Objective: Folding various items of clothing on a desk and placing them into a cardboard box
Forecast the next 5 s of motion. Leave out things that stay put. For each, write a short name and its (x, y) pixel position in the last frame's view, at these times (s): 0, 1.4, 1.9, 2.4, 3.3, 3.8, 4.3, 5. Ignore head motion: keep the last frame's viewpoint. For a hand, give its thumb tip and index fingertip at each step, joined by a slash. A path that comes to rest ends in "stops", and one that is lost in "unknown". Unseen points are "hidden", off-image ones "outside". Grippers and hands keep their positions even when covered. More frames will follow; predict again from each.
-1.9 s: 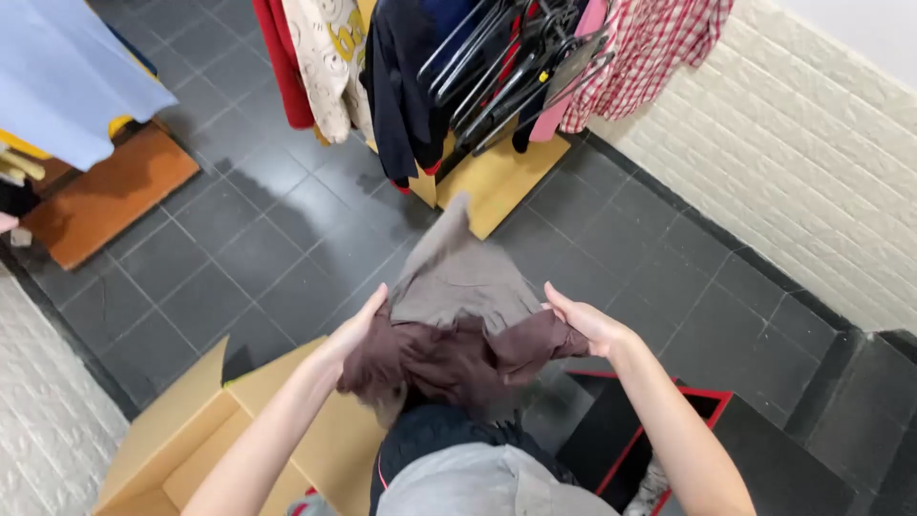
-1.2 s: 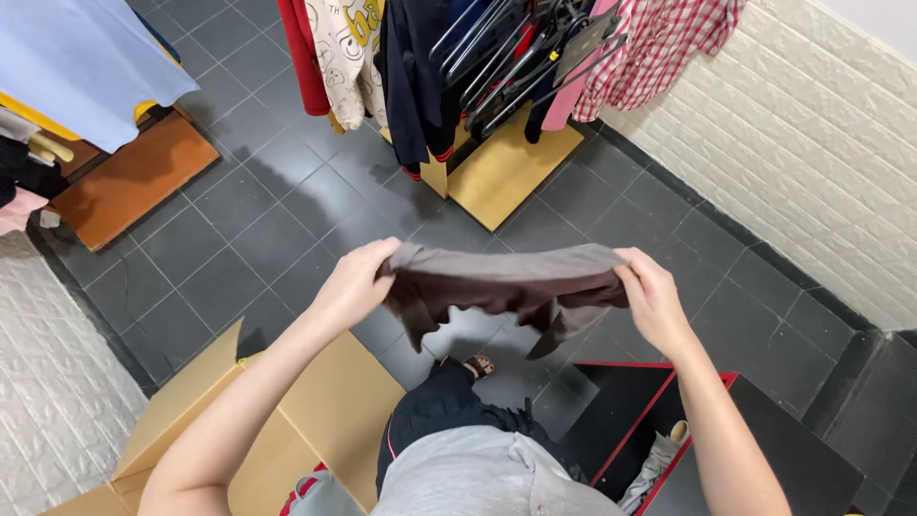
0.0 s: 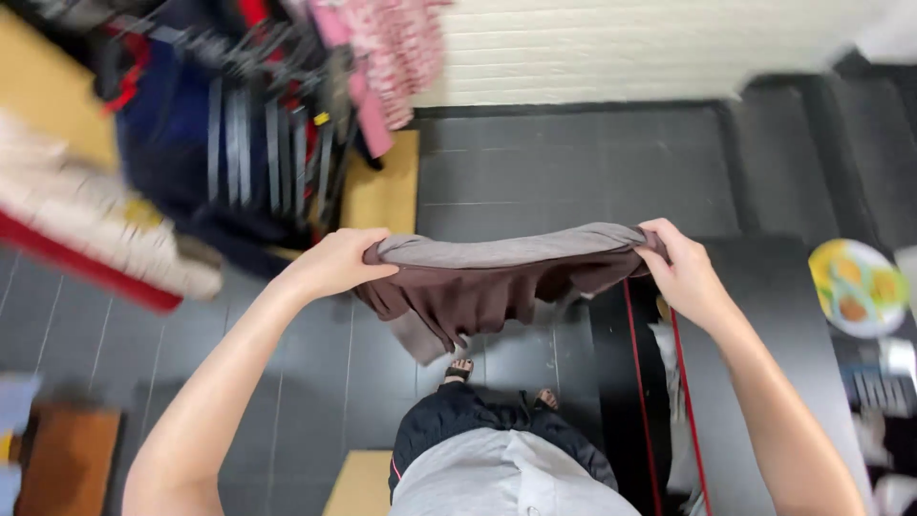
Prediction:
maroon and grey hooded top: (502, 280) outside outside outside outside outside outside (845, 495)
left hand: (392, 269)/(385, 259) outside unknown
right hand: (643, 251)/(638, 235) outside unknown

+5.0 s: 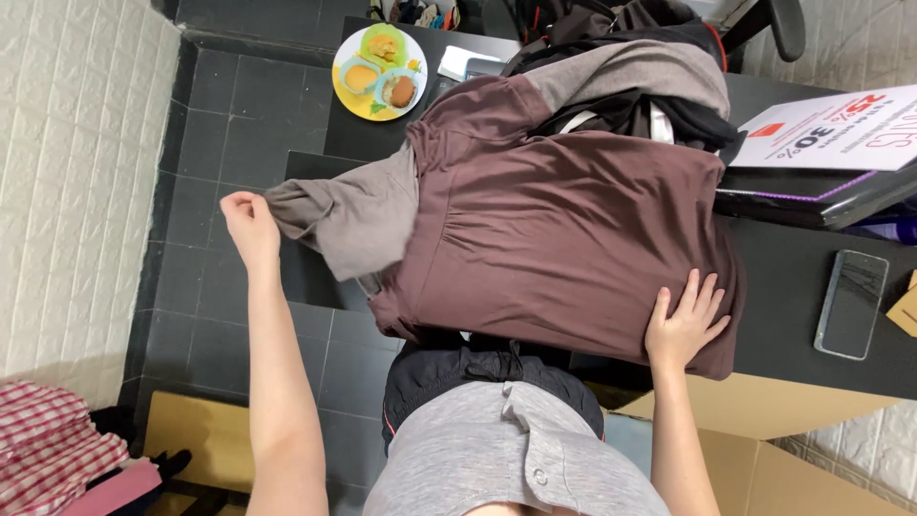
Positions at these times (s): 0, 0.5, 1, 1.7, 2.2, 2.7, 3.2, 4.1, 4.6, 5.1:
maroon and grey hooded top: (530, 236) (532, 241) (537, 243) (542, 245) (529, 257) (523, 266) (515, 285) (531, 252) (523, 244) (518, 247)
left hand: (263, 197)/(261, 196) (317, 225)/(316, 226) (402, 235)/(373, 195) (370, 274)/(354, 275) (358, 313)/(346, 308) (382, 358)/(375, 344) (374, 399)/(371, 383) (335, 221)/(329, 208) (350, 306)/(342, 305) (427, 335)/(419, 340)
right hand: (664, 289)/(696, 270) (668, 296)/(696, 276) (673, 259)/(707, 242) (697, 337)/(708, 332) (664, 366)/(691, 361) (702, 390)/(692, 388) (679, 418)/(680, 418) (764, 328)/(763, 320) (652, 327)/(682, 323) (439, 384)/(447, 341)

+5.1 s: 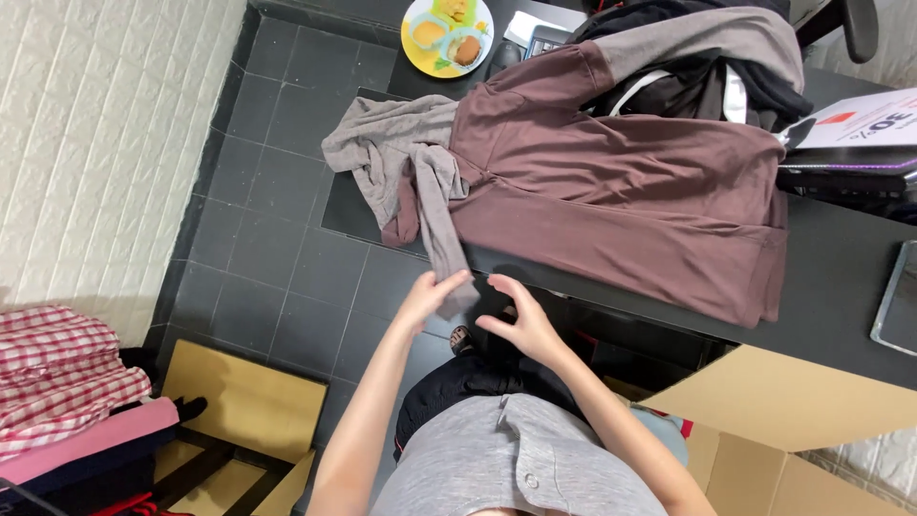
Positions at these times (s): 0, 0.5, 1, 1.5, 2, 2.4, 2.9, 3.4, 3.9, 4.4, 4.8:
maroon and grey hooded top: (573, 193) (571, 190) (576, 182) (581, 193) (592, 181) (584, 199) (582, 204) (565, 215) (549, 219) (549, 225) (550, 209)
left hand: (473, 272)/(461, 282) (444, 184)/(447, 188) (446, 202)/(454, 196) (388, 202)/(402, 190) (433, 238)/(443, 203) (400, 230)/(416, 218) (486, 156)/(482, 130) (544, 103)/(538, 92) (481, 150)/(471, 136) (472, 185)/(471, 173) (462, 197)/(462, 188)
right hand: (480, 321)/(491, 282) (609, 334)/(609, 299) (781, 288)/(790, 272) (778, 281)/(789, 274) (692, 312)/(724, 273) (755, 312)/(733, 290) (744, 241)/(751, 216) (731, 190)/(741, 165) (750, 274)/(750, 257) (646, 160)/(654, 147) (673, 74)/(663, 67)

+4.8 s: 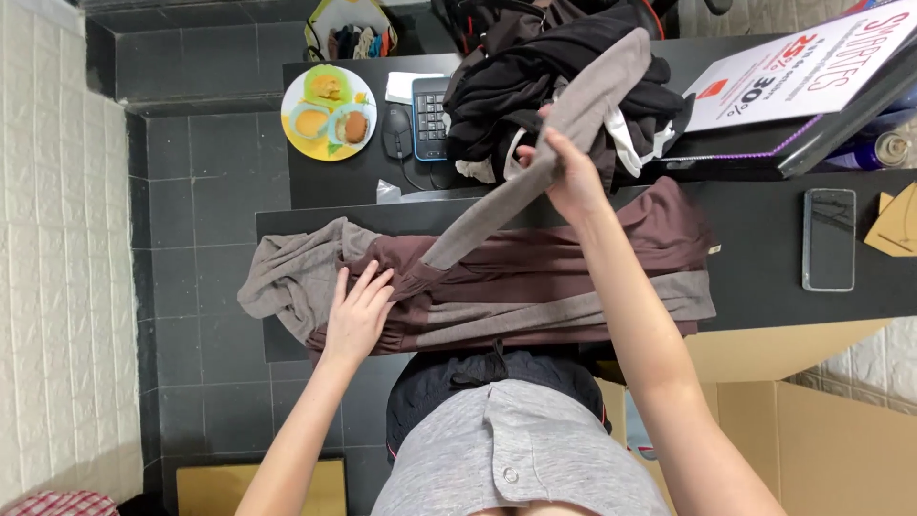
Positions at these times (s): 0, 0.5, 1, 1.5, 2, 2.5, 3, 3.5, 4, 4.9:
maroon and grey hooded top: (480, 287) (511, 292) (512, 289) (497, 282) (496, 281) (495, 276) (455, 290) (449, 281) (499, 273) (480, 275)
left hand: (395, 299)/(392, 290) (388, 301)/(388, 290) (420, 302)/(426, 291) (374, 293)/(378, 273) (467, 336)/(478, 284) (488, 321)/(496, 271) (514, 261)/(520, 246) (472, 274)/(454, 236) (400, 305)/(388, 279) (433, 282)/(413, 254)
right hand: (548, 132)/(537, 123) (799, 234)/(805, 216) (763, 278)/(767, 256) (712, 246)/(721, 240) (643, 269)/(672, 243) (668, 260)/(702, 269) (523, 302)/(538, 271) (566, 286)/(595, 267) (619, 244)/(638, 245) (539, 286)/(553, 271)

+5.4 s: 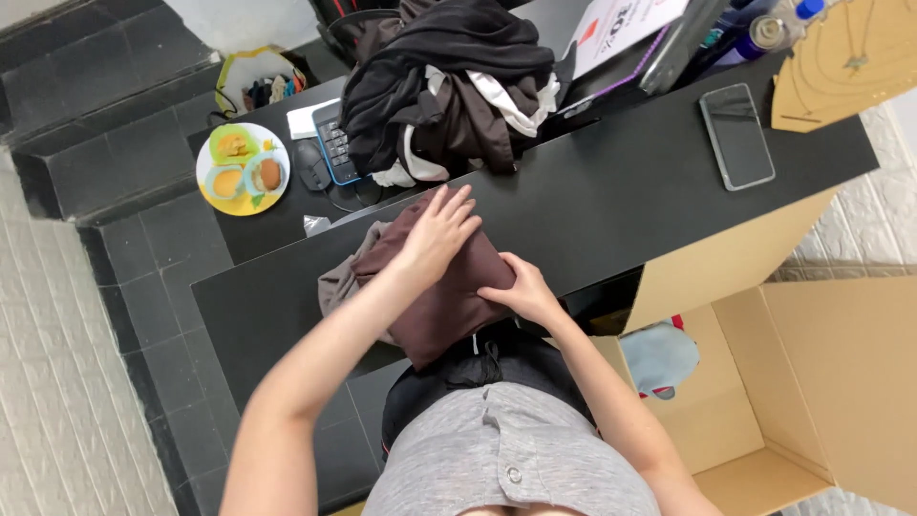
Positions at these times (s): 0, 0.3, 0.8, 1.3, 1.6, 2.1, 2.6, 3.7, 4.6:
maroon and grey hooded top: (430, 284) (484, 280) (548, 203) (538, 224) (542, 229) (590, 311) outside outside outside
left hand: (443, 258)/(478, 221) (450, 247)/(463, 207) (496, 233)/(494, 238) (452, 248)/(458, 239) (523, 226)/(491, 225) (578, 326)/(572, 307) outside/(677, 494) outside (705, 492)/(718, 467)
right hand: (479, 294)/(488, 260) (537, 270)/(534, 234) (580, 267)/(565, 255) (582, 263)/(601, 251) (567, 260)/(582, 248) (602, 360)/(616, 335) outside outside outside

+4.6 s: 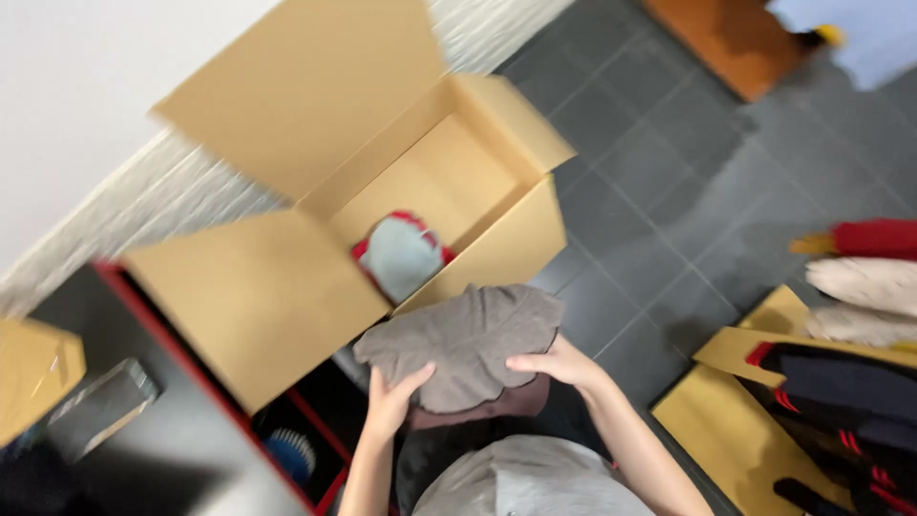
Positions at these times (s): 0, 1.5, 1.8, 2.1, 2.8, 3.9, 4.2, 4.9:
maroon and grey hooded top: (466, 351) (384, 244) (387, 246) (394, 251) (391, 252) (391, 252) (391, 252) hidden
left hand: (431, 370)/(413, 342) (372, 274)/(352, 258) (399, 276)/(380, 240) (409, 289)/(384, 247) (424, 283)/(411, 268) outside outside outside
right hand: (512, 366)/(508, 319) (391, 243)/(408, 230) (416, 257)/(396, 223) (424, 270)/(390, 240) (424, 263)/(402, 243) outside outside outside

